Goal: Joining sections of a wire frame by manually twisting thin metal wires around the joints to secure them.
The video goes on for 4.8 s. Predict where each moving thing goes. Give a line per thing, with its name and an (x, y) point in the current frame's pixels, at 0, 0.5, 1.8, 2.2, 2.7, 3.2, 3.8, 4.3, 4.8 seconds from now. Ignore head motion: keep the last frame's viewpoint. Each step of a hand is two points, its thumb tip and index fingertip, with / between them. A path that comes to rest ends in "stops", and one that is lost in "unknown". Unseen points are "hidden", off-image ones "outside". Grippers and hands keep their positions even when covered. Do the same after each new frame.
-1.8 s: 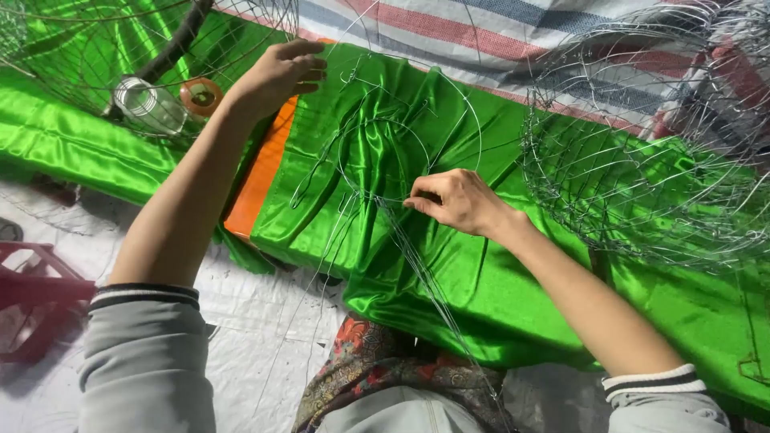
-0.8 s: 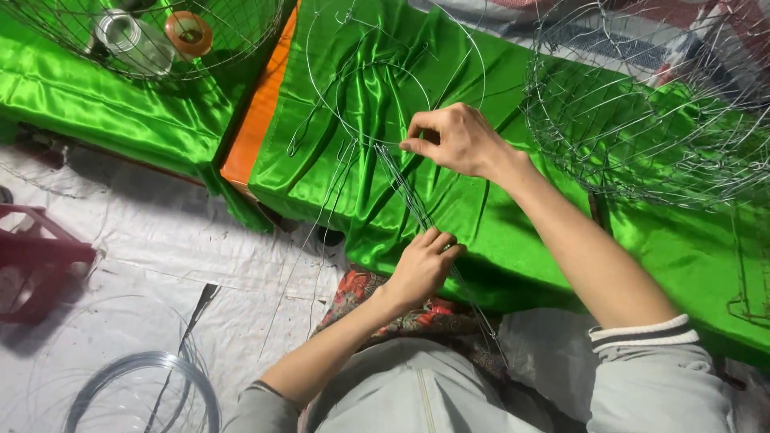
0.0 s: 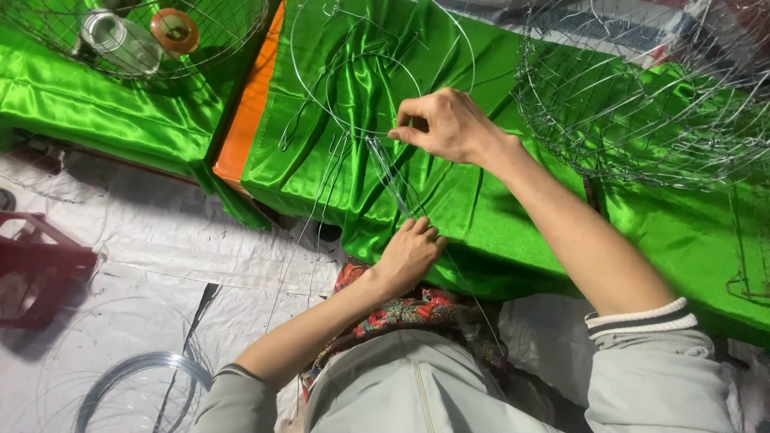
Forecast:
left hand: (431, 248)/(436, 248) (441, 239)/(443, 242) (408, 174)/(418, 172) (382, 90)/(374, 114) (399, 107)/(395, 110) (378, 167)/(373, 139) (351, 131)/(365, 124) (339, 106)/(341, 106) (338, 114)/(336, 108)
right hand: (396, 133)/(405, 137) (394, 132)/(405, 136) (398, 123)/(392, 124) (410, 130)/(389, 133) (387, 120)/(386, 125) (387, 131)/(390, 134) (386, 126)/(389, 132) (382, 126)/(386, 131) (373, 132)/(383, 138)

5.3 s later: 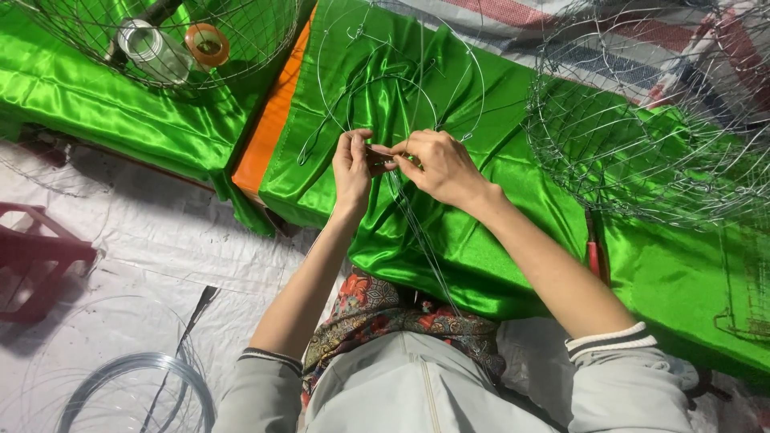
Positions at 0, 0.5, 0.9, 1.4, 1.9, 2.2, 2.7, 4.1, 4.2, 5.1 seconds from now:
large wire hoop frame: (401, 84) (402, 80) (405, 79) (403, 74) (402, 82) (403, 87) (406, 79) (404, 73) (403, 73) (396, 66)
pair of long thin wires: (319, 245) (319, 245) (319, 245) (319, 245) (319, 245) (319, 245) (303, 246) (282, 212) stops
green satin cloth: (484, 229) (484, 229) (484, 229) (484, 229) (484, 229) (484, 229) (484, 229) (484, 229) (487, 213) (482, 205)
left hand: (355, 134)/(369, 132) (380, 138)/(388, 137) (384, 137)/(397, 141) (370, 146)/(372, 146) (416, 182)/(382, 175) (382, 175)/(366, 166) (349, 191)/(347, 176) (303, 119)/(307, 99) (308, 132)/(306, 107) (301, 84)/(306, 68)
right hand: (395, 161)/(397, 158) (404, 152)/(402, 151) (402, 153)/(403, 152) (402, 142)/(401, 146) (404, 150)/(404, 151) (404, 151)/(405, 154) (411, 144)/(412, 148) (413, 146)/(414, 151) (410, 145)/(412, 153) (403, 140)/(404, 150)

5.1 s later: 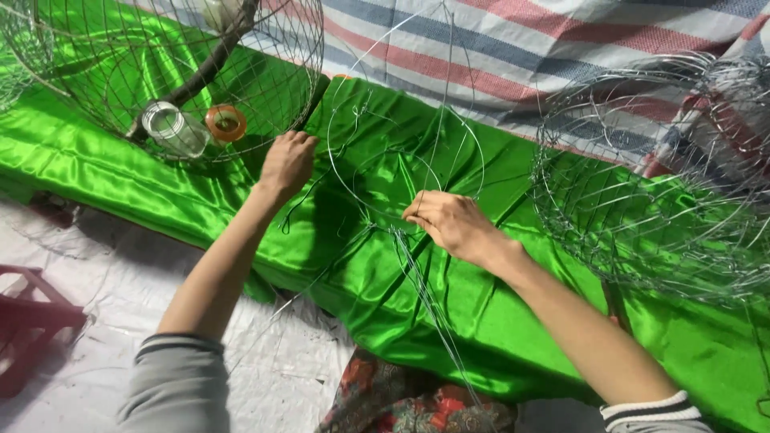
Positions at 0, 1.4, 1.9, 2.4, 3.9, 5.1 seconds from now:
left hand: (310, 158)/(315, 144) (318, 170)/(322, 138) (273, 209)/(272, 189) (248, 235)/(252, 221) (376, 201)/(377, 200) (402, 215)/(401, 206)
right hand: (413, 219)/(413, 228) (408, 209)/(405, 216) (406, 210)/(406, 214) (407, 208)/(407, 214) (403, 208)/(400, 215) (399, 210)/(401, 208)

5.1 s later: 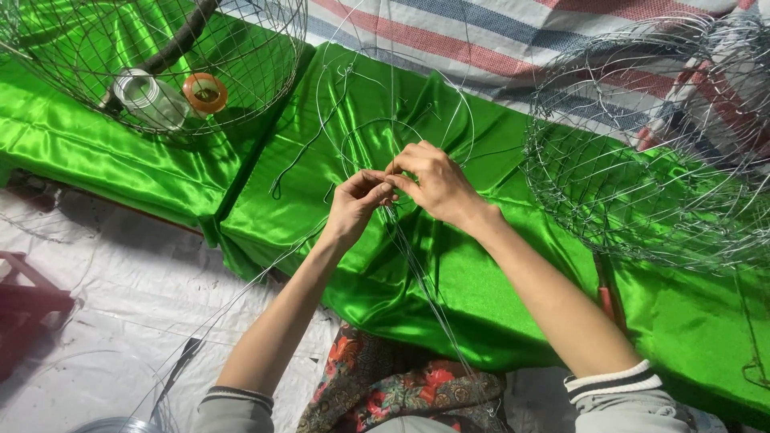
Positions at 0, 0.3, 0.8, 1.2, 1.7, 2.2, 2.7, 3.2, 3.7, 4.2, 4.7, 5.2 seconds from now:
right hand: (389, 179)/(391, 177) (395, 174)/(392, 171) (479, 131)/(472, 135) (489, 116)/(478, 113) (440, 153)/(443, 142) (440, 148)/(439, 142) (440, 143)/(439, 138) (438, 141)/(438, 134) (453, 139)/(453, 129) (451, 167)/(440, 159) (416, 181)/(409, 172) (422, 175)/(411, 176)

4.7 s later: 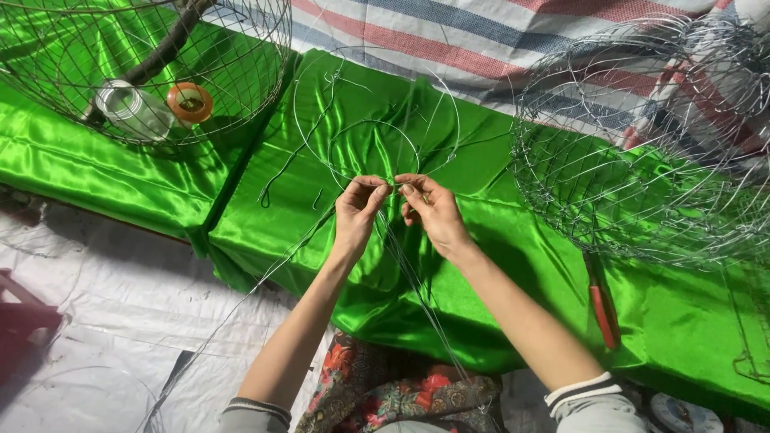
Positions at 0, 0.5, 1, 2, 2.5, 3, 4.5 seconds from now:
left hand: (385, 186)/(385, 182) (388, 188)/(389, 183) (381, 186)/(382, 182) (377, 188)/(378, 187) (378, 186)/(381, 184) (380, 188)/(381, 186) (494, 383)/(500, 380)
right hand: (405, 188)/(398, 179) (410, 182)/(400, 182) (418, 177)/(406, 180) (467, 104)/(466, 101) (425, 121)/(416, 106) (382, 192)/(384, 190) (383, 191)/(386, 191)

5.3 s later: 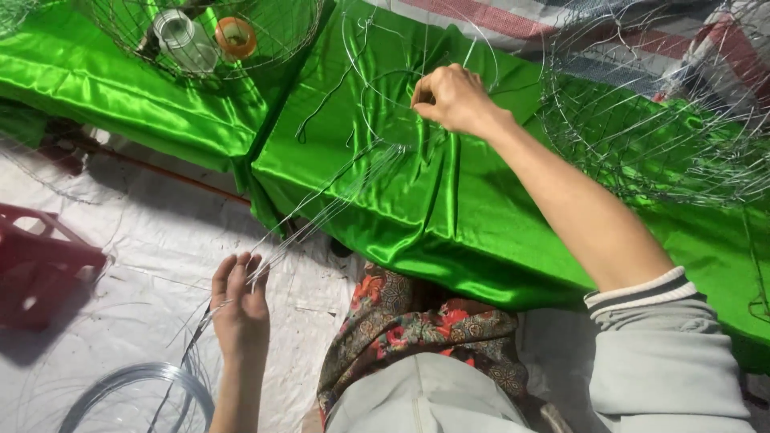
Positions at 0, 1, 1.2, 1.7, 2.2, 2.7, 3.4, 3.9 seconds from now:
bundle of straight wires: (307, 229) (376, 166) stops
left hand: (241, 271)/(233, 261) (391, 111)/(387, 107) (391, 104)/(399, 107) (394, 105)/(409, 110) (404, 108)/(408, 112) (408, 110)/(409, 110) (413, 120)/(409, 114) (416, 120)/(409, 117)

